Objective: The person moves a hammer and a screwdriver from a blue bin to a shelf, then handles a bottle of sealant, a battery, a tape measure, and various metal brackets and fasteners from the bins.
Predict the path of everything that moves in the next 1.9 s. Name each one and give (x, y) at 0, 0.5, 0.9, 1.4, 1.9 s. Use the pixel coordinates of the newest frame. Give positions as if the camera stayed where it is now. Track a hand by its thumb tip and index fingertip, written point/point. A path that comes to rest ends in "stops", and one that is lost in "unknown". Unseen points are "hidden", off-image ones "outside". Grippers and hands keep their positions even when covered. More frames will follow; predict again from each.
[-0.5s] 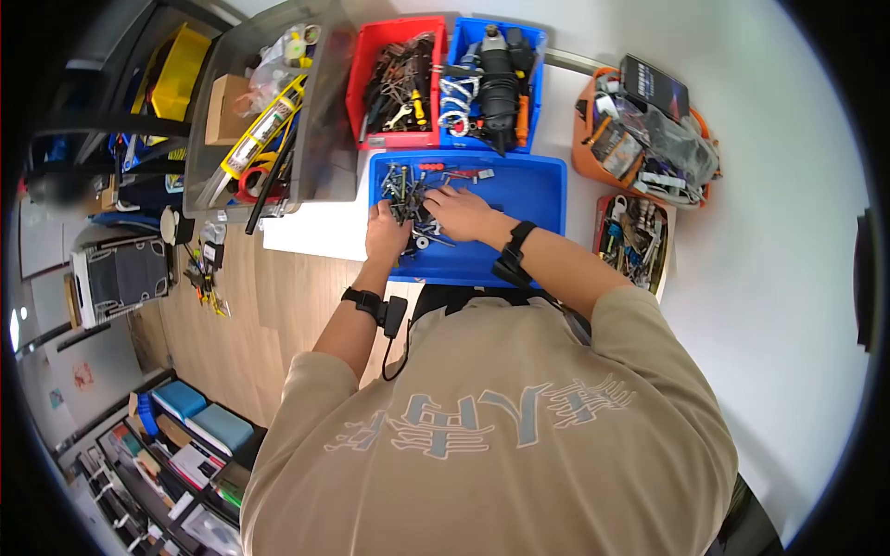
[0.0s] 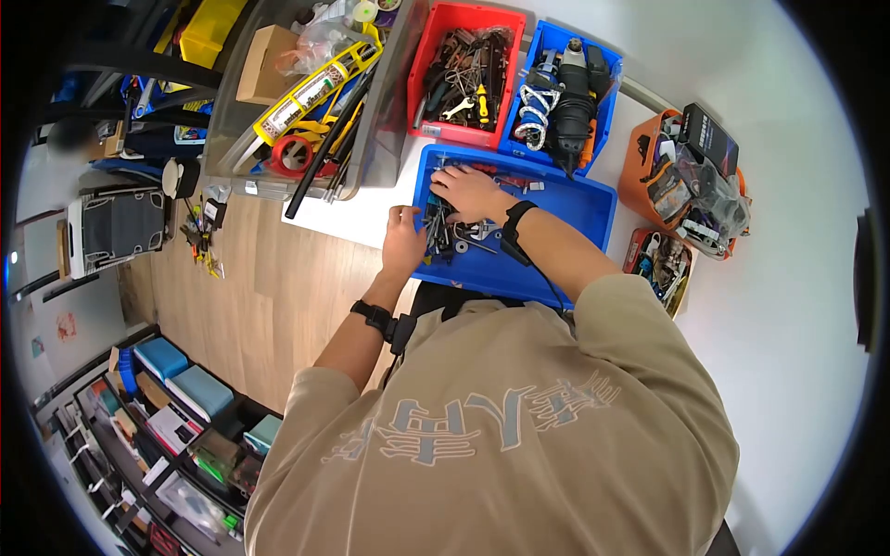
pile of metal bolts and fasteners: (448, 222) (476, 228) (512, 244) stops
left hand: (421, 228)/(414, 209) (464, 241)/(451, 209) (474, 242)/(479, 229) (483, 247)/(483, 234) (498, 221)/(491, 217)
right hand: (454, 221)/(433, 186) (483, 244)/(490, 224) (542, 232)/(557, 218) (544, 236)/(548, 225) (559, 247)/(579, 233)

